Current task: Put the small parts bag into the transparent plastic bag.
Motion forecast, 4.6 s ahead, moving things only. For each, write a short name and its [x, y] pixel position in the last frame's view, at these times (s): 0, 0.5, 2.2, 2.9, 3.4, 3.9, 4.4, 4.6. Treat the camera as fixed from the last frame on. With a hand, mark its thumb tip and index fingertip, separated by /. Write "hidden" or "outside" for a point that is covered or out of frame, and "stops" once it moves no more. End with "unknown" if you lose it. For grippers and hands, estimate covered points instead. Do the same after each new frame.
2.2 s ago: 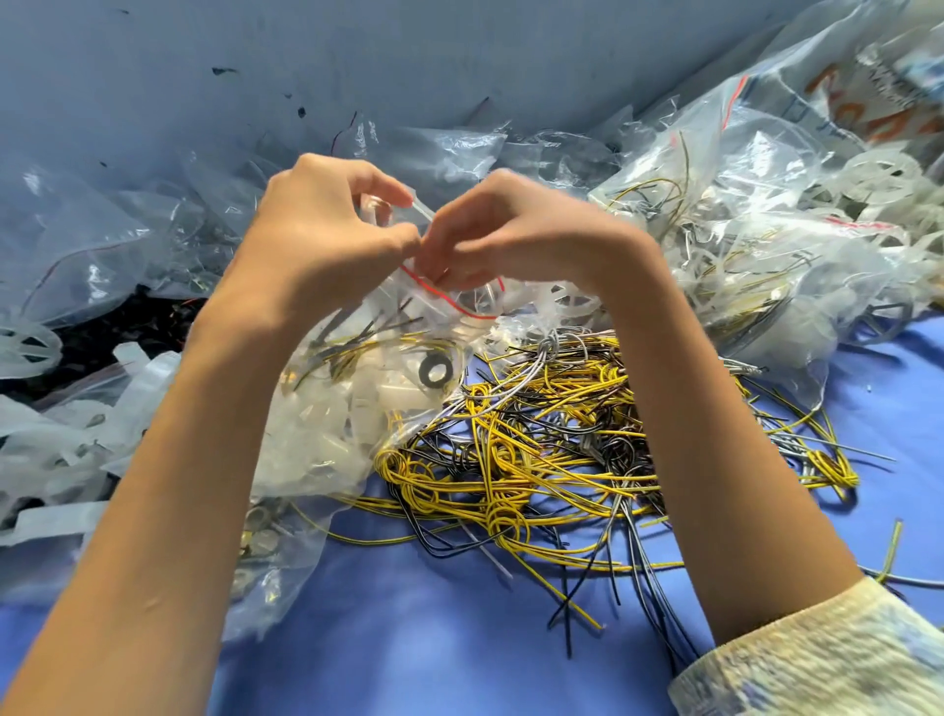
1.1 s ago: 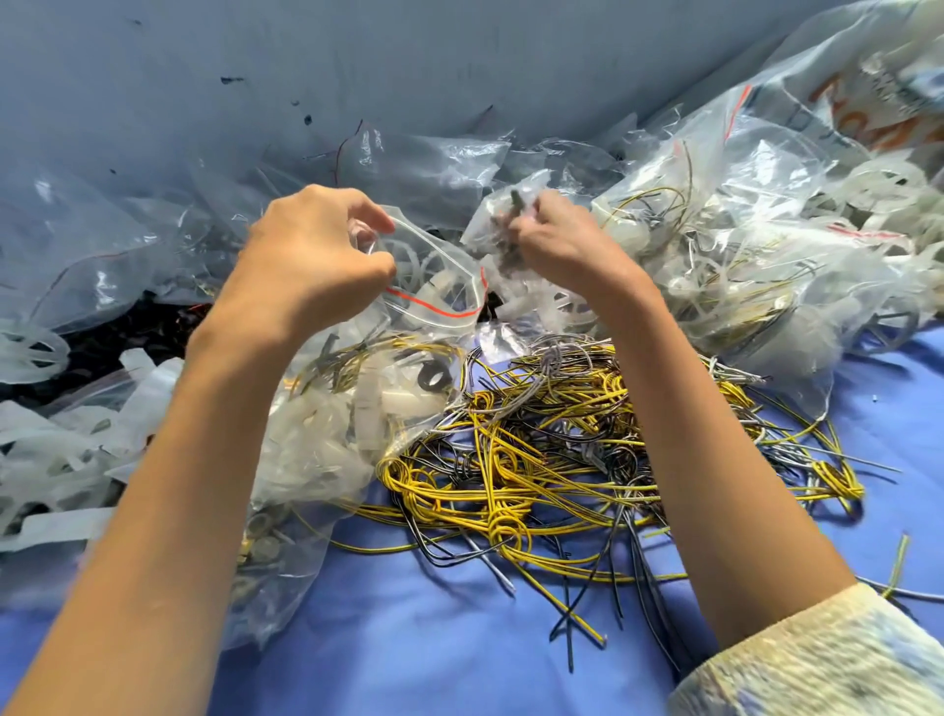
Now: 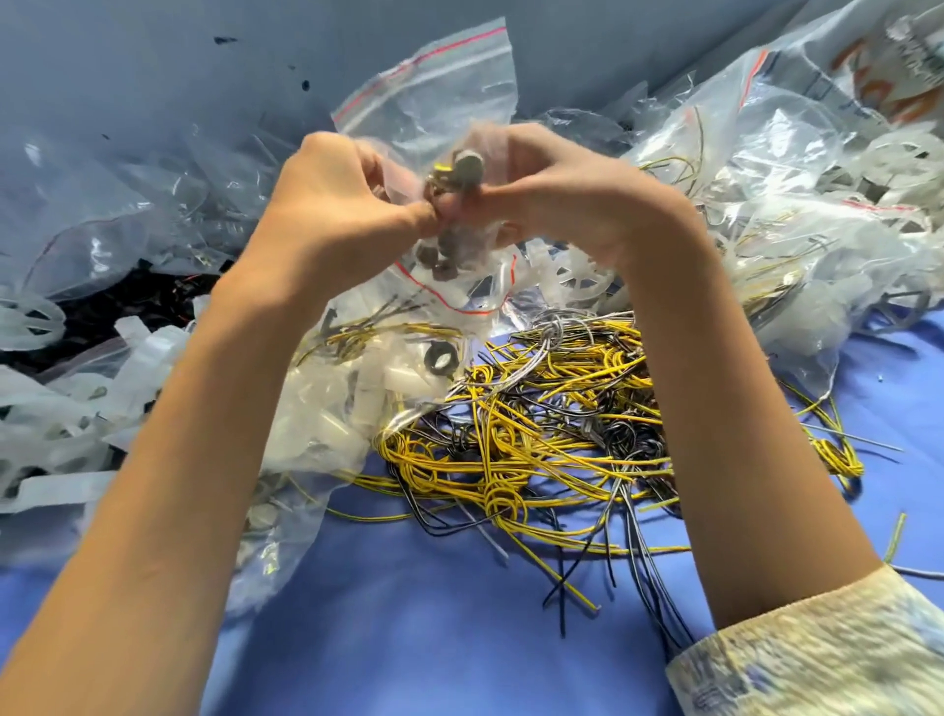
clear zip bag filled with white parts and cables: [383, 369] [386, 367] [489, 150] [508, 238] [508, 256] [494, 251] [464, 230] [459, 240]
small zip bag of metal parts: [440, 155] [473, 125] [482, 190] [503, 255] [520, 270] [510, 265] [470, 246] [470, 268]
left hand: [461, 206]/[428, 218] [462, 170]/[442, 219] [414, 176]/outside [410, 157]/[476, 120] [497, 231]/[481, 152] [467, 180]/[450, 167] [409, 118]/[371, 111] [411, 128]/[375, 121]
right hand: [438, 215]/[440, 200] [444, 150]/[466, 164] [460, 185]/[430, 155] [460, 201]/[458, 215] [491, 218]/[477, 231] [487, 219]/[476, 211] [447, 139]/[467, 159] [468, 210]/[490, 202]

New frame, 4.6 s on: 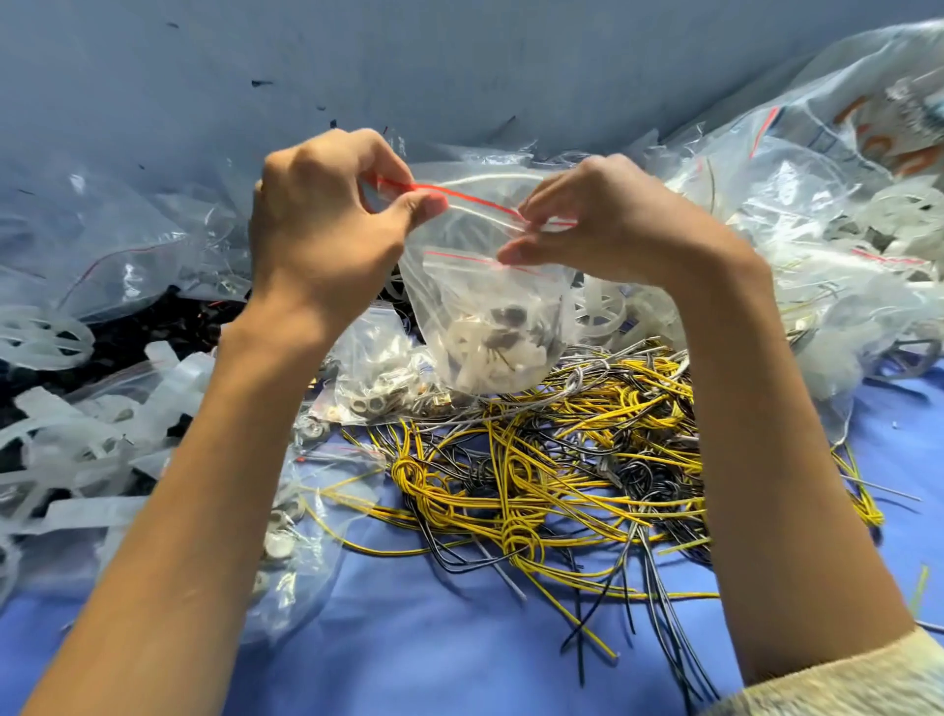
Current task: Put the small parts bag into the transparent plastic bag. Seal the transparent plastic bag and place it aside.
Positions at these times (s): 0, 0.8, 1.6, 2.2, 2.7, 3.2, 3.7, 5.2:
clear zip bag filled with white parts and cables: [484, 281] [491, 293] [498, 292] [490, 302] [487, 299] [485, 304] [494, 309] [501, 317]
small zip bag of metal parts: [494, 307] [497, 315] [513, 302] [501, 314] [499, 314] [497, 317] [504, 324] [508, 335]
left hand: [446, 178]/[411, 170] [395, 211]/[391, 181] [440, 212]/[431, 217] [396, 214]/[398, 231] [387, 218]/[392, 231] [391, 227]/[396, 232] [408, 232]/[409, 236] [447, 249]/[450, 247]
right hand: [494, 254]/[513, 245] [583, 261]/[580, 240] [578, 216]/[569, 214] [589, 236]/[583, 249] [589, 219]/[585, 244] [581, 222]/[571, 245] [565, 234]/[557, 256] [529, 261]/[528, 263]

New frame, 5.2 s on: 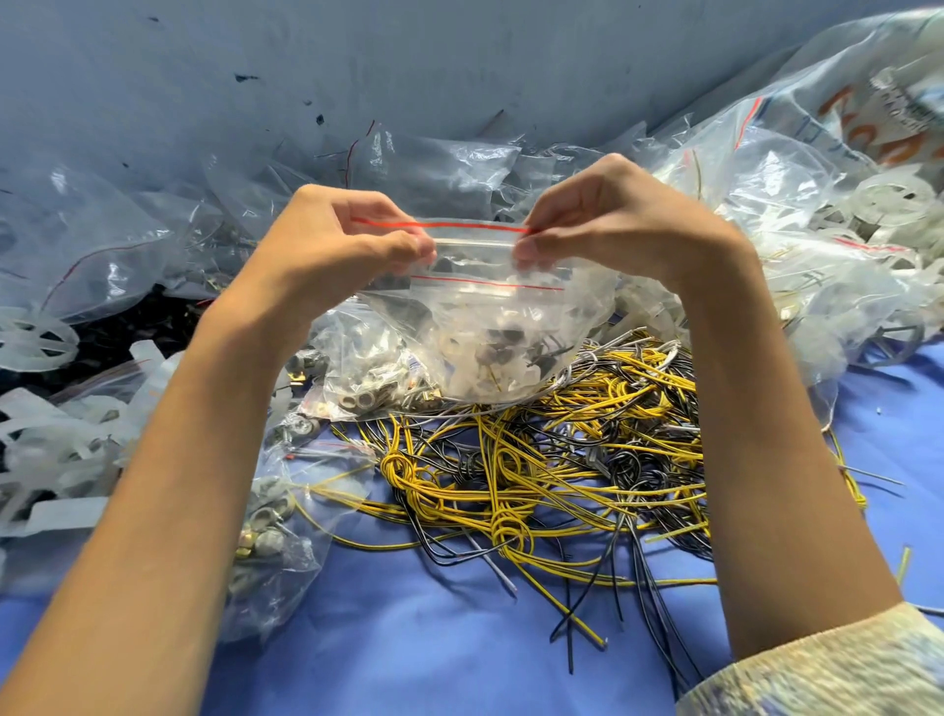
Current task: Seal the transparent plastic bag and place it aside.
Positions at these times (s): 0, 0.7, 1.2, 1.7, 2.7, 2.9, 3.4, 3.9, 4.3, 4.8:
clear zip bag filled with white parts and cables: [487, 310] [488, 314] [486, 317] [487, 317] [484, 312] [481, 314] [472, 313] [460, 313] [458, 304] [487, 277]
small zip bag of metal parts: [494, 328] [491, 331] [488, 337] [490, 336] [485, 335] [479, 333] [473, 333] [464, 330] [455, 322] [480, 292]
left hand: [432, 243]/[434, 240] [446, 252]/[444, 242] [451, 251]/[451, 243] [448, 247]/[455, 238] [426, 239]/[457, 222] [417, 248]/[444, 232] [383, 255]/[408, 240] [351, 241]/[381, 233] [355, 260]/[377, 254] [455, 259]/[428, 285]
right hand: [514, 253]/[514, 256] [486, 252]/[487, 261] [460, 257]/[467, 274] [455, 249]/[452, 250] [475, 245]/[468, 244] [489, 249]/[483, 240] [509, 240]/[496, 236] [517, 247]/[508, 243] [501, 214]/[491, 208] [488, 174]/[483, 179]

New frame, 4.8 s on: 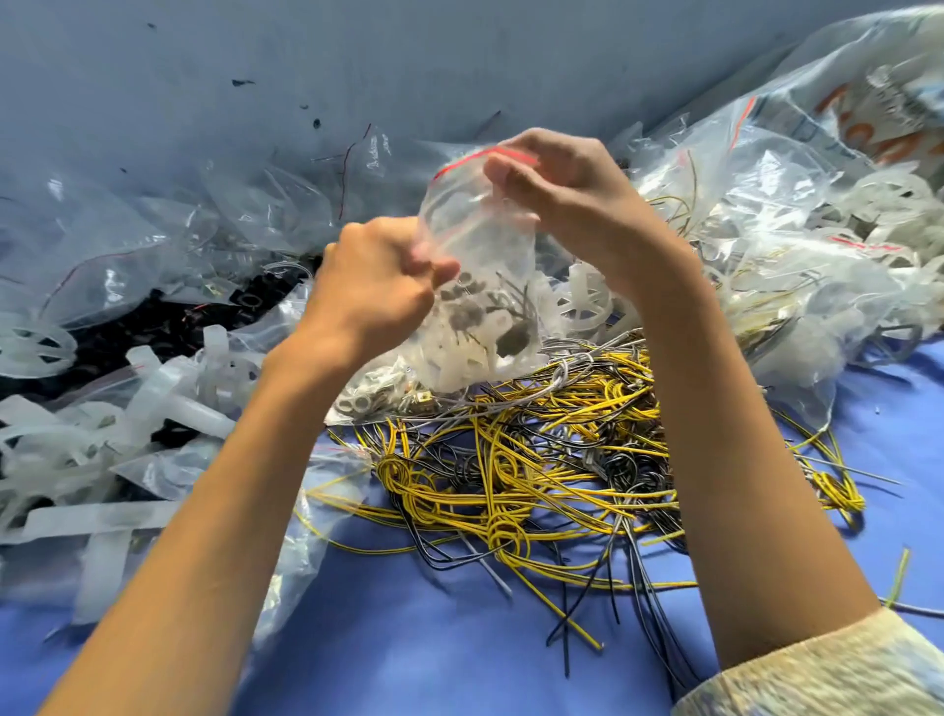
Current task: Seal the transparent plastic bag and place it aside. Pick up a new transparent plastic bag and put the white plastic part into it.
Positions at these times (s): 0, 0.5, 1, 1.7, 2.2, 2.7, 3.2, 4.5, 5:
clear zip bag filled with white parts and cables: [479, 281] [477, 285] [628, 246] [650, 259] [673, 242] [655, 198] stops
empty clear zip bag with red strip: [86, 254] [86, 254] [86, 254] [86, 254] [86, 254] [86, 254] [62, 253] [302, 214] [265, 167]
white plastic spoked wheel with stem: hidden hidden [438, 320] [438, 320] [438, 320] [438, 320] [438, 320] [458, 214] [449, 150]
left hand: [450, 262]/[422, 289] [461, 255]/[421, 208] [472, 252]/[443, 210] [474, 265]/[452, 237] [461, 281]/[441, 266] [283, 245]/[274, 237] [183, 287]/[150, 292] [302, 215]/[336, 193] [411, 262]/[450, 235]
right hand: [481, 178]/[476, 182] [509, 234]/[525, 270] [604, 213]/[697, 146] [569, 336]/[550, 274] [586, 292]/[585, 254] [498, 305]/[487, 269] [494, 293]/[485, 271] [425, 252]/[458, 198] [444, 210]/[448, 121]

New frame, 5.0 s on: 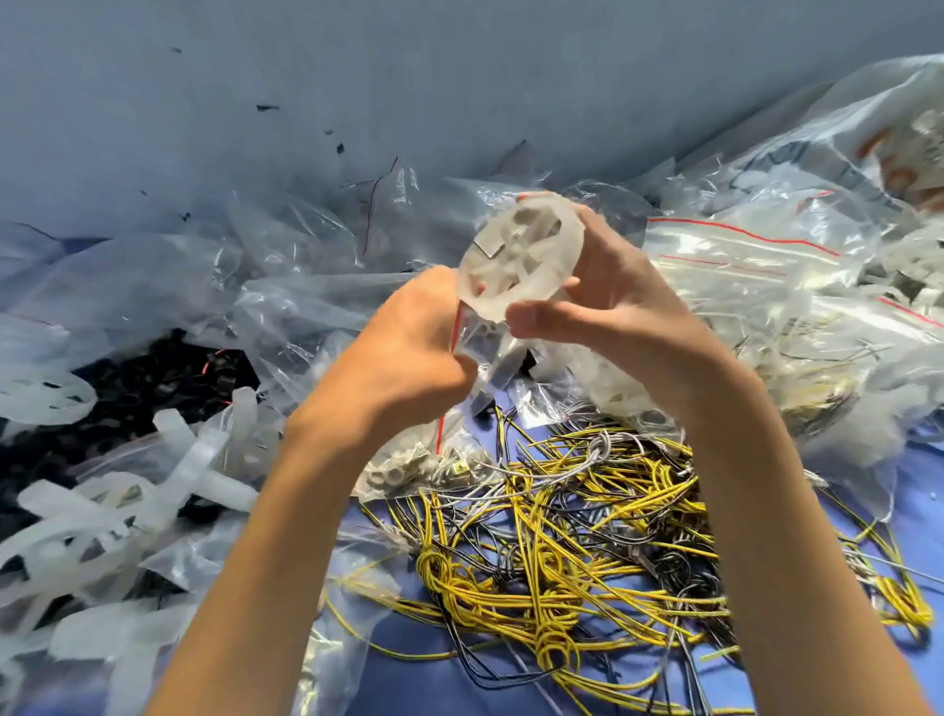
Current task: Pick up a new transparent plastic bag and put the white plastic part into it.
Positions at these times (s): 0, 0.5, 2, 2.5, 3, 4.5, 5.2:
empty clear zip bag with red strip: [347, 332] [404, 326] hidden outside outside [441, 622] [508, 558]
white plastic spoked wheel with stem: [519, 260] [541, 318] hidden [540, 493] [534, 494] [436, 486] [484, 467]
left hand: [459, 348]/[502, 321] [456, 328]/[513, 263] unknown
right hand: [509, 317]/[511, 213] [529, 392]/[507, 262] unknown

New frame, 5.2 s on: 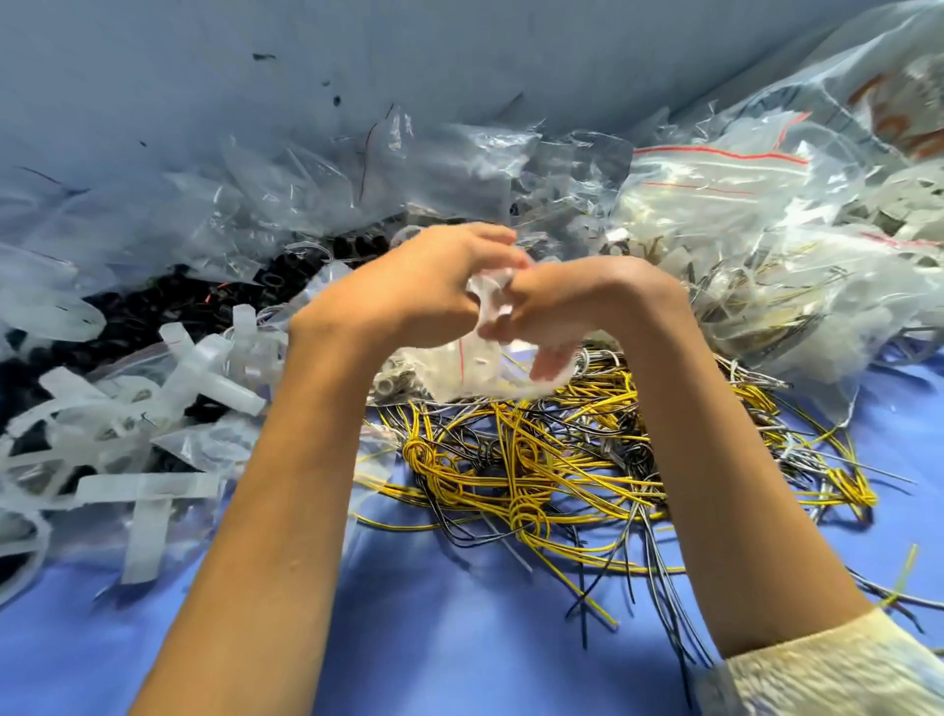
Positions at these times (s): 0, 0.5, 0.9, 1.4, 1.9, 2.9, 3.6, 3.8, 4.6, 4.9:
empty clear zip bag with red strip: [465, 354] [439, 313] [431, 314] [433, 308] [420, 315] [431, 305] [434, 313] [435, 312] [459, 343] [458, 337]
white plastic spoked wheel with stem: [465, 362] [431, 317] [417, 318] [414, 312] [407, 316] [415, 305] [421, 313] [422, 317] hidden hidden
white plastic spoked wheel with stem: hidden hidden hidden [281, 386] [287, 397] [274, 403] [275, 376] [311, 324] [511, 250] [528, 243]
left hand: [462, 292]/[536, 260] [389, 301]/[372, 269] [351, 345]/[351, 298] [305, 362]/[319, 305] [311, 384]/[336, 325] [304, 399]/[322, 327] [323, 372]/[322, 314] [364, 302]/[348, 235] [561, 262]/[525, 230] [548, 231]/[519, 271]
right hand: [474, 325]/[497, 324] [471, 338]/[454, 250] [460, 330]/[437, 300] [456, 325]/[437, 295] [458, 325]/[441, 299] [467, 309]/[448, 292] [460, 325]/[446, 305] [452, 316]/[451, 309] [489, 292]/[458, 247] [505, 300]/[498, 256]

